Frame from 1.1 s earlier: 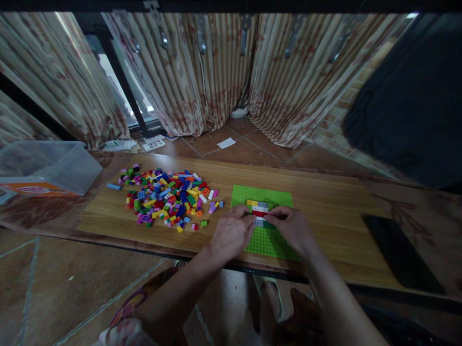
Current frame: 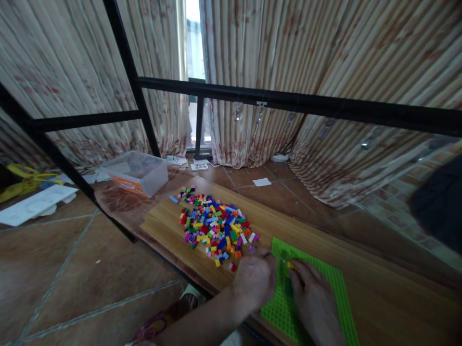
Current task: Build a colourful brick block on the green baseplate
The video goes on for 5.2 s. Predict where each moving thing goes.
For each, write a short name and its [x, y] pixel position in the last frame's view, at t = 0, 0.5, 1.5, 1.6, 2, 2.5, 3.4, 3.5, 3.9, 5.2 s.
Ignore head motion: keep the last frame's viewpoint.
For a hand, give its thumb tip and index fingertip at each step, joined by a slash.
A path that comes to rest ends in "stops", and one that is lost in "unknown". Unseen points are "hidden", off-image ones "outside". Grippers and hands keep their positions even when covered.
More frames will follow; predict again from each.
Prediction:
small white brick: [252, 237] [256, 237] [264, 236] [273, 245] [293, 264] [281, 269] [258, 254] [255, 252] [247, 246] [247, 246]
left hand: [272, 270]/[277, 271] [247, 242]/[251, 242] [264, 242]/[272, 230] [274, 249]/[282, 241] [296, 262]/[302, 266] [277, 260]/[287, 251] [257, 256]/[267, 244] [247, 249]/[258, 237] [219, 233]/[232, 222] [299, 260]/[300, 267]
right hand: [292, 272]/[288, 263] [292, 268]/[288, 264] [319, 263]/[311, 257] [322, 264]/[314, 258] [303, 268]/[296, 256] [308, 267]/[300, 261] [291, 266]/[286, 263] [290, 265]/[285, 262] [294, 265]/[290, 261] [308, 271]/[302, 258]

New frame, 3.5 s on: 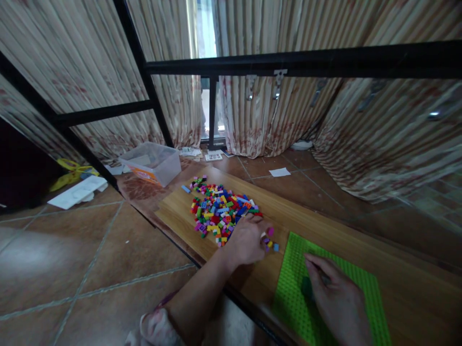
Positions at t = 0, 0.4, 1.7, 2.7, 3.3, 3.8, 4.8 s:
small white brick: [268, 245] [260, 238] stops
blue brick: hidden hidden [324, 264] [313, 266] [314, 264] [313, 265] [307, 261]
left hand: [259, 242]/[272, 230] [230, 224]/[244, 212] [320, 259]/[322, 267] [305, 260]/[318, 261] [298, 255]/[310, 246] [294, 258]/[306, 245] [309, 263]/[305, 242]
right hand: [309, 263]/[303, 259] [315, 264]/[310, 259] [332, 272]/[325, 257] [313, 274]/[310, 264] [313, 272]/[314, 259] [314, 274]/[315, 263] [311, 271]/[308, 260]

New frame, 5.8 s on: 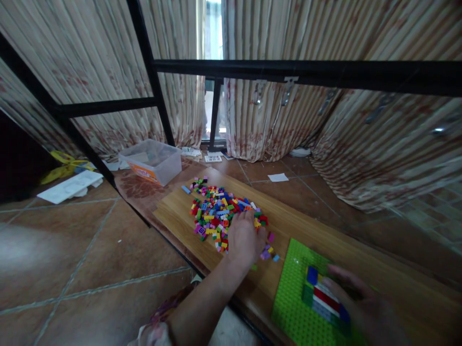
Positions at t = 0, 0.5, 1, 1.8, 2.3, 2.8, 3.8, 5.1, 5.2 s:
left hand: [262, 229]/[257, 215] [253, 229]/[252, 218] [314, 274]/[328, 258] [306, 270]/[321, 263] [301, 278]/[323, 276] [309, 282]/[316, 273] [271, 243]/[282, 234] [327, 280]/[317, 274] [329, 281]/[319, 275]
right hand: [325, 279]/[324, 270] [340, 274]/[337, 269] [328, 280]/[322, 266] [331, 280]/[325, 273] [330, 280]/[323, 274] [327, 279]/[320, 272] [344, 273]/[339, 270] [323, 288]/[321, 267] [320, 289]/[319, 268]

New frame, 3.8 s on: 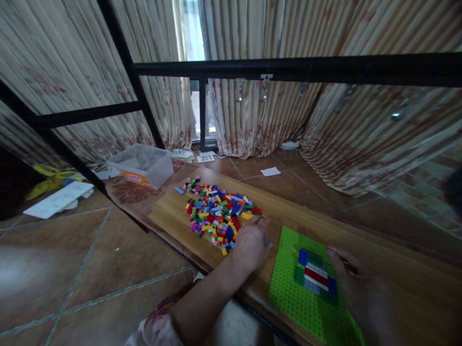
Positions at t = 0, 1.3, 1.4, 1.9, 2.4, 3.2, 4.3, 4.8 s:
yellow brick: hidden [308, 256] [309, 257] [324, 263] [312, 266] stops
left hand: [263, 233]/[273, 223] [313, 258]/[305, 255] [314, 258]/[307, 256] [289, 247]/[294, 247] [291, 253]/[299, 254] [307, 270]/[307, 248] [309, 267]/[302, 241] [277, 233]/[283, 228]
right hand: [330, 252]/[326, 250] [310, 266]/[308, 248] [308, 267]/[306, 249] [322, 271]/[318, 256] [311, 273]/[309, 255] [317, 260]/[319, 253] [312, 258]/[313, 255] [340, 255]/[334, 253]

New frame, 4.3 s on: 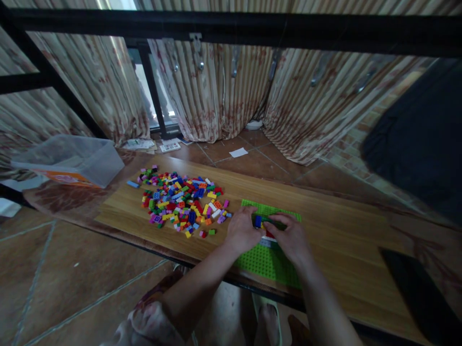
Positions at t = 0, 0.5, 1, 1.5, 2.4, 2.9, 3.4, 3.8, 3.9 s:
blue brick: hidden hidden hidden hidden [272, 211] [286, 215] [275, 222] hidden hidden
left hand: [262, 229]/[257, 209] [234, 207]/[240, 201] [198, 198]/[206, 196] [204, 196]/[201, 191] [273, 216]/[273, 216] [260, 215]/[267, 211] [262, 223]/[275, 219] [262, 228]/[275, 222] [263, 228]/[277, 224]
right hand: [265, 221]/[267, 218] [284, 213]/[282, 213] [280, 214]/[279, 216] [275, 215]/[274, 216] [275, 216]/[269, 213] [284, 217]/[280, 214] [275, 222]/[269, 220] stops

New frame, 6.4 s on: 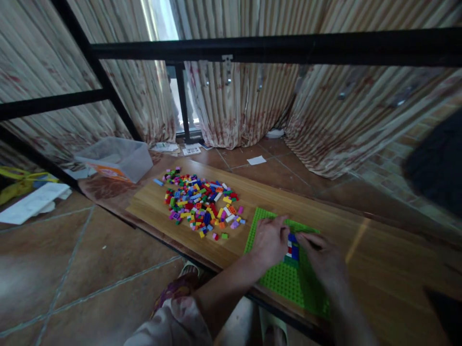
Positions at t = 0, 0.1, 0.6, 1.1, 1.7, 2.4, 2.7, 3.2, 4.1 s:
left hand: [287, 231]/[291, 217] [284, 228]/[287, 214] [238, 204]/[237, 222] [152, 175]/[156, 196] [147, 178]/[146, 190] [136, 179]/[134, 188] [139, 180]/[135, 187] [149, 178]/[143, 185] [261, 233]/[263, 231]
right hand: [299, 237]/[298, 237] [302, 235]/[300, 236] [252, 218]/[252, 220] [216, 224]/[219, 226] [209, 215]/[212, 214] [205, 194]/[201, 192] [206, 196]/[203, 195] [201, 196]/[200, 195] [300, 235]/[298, 237]

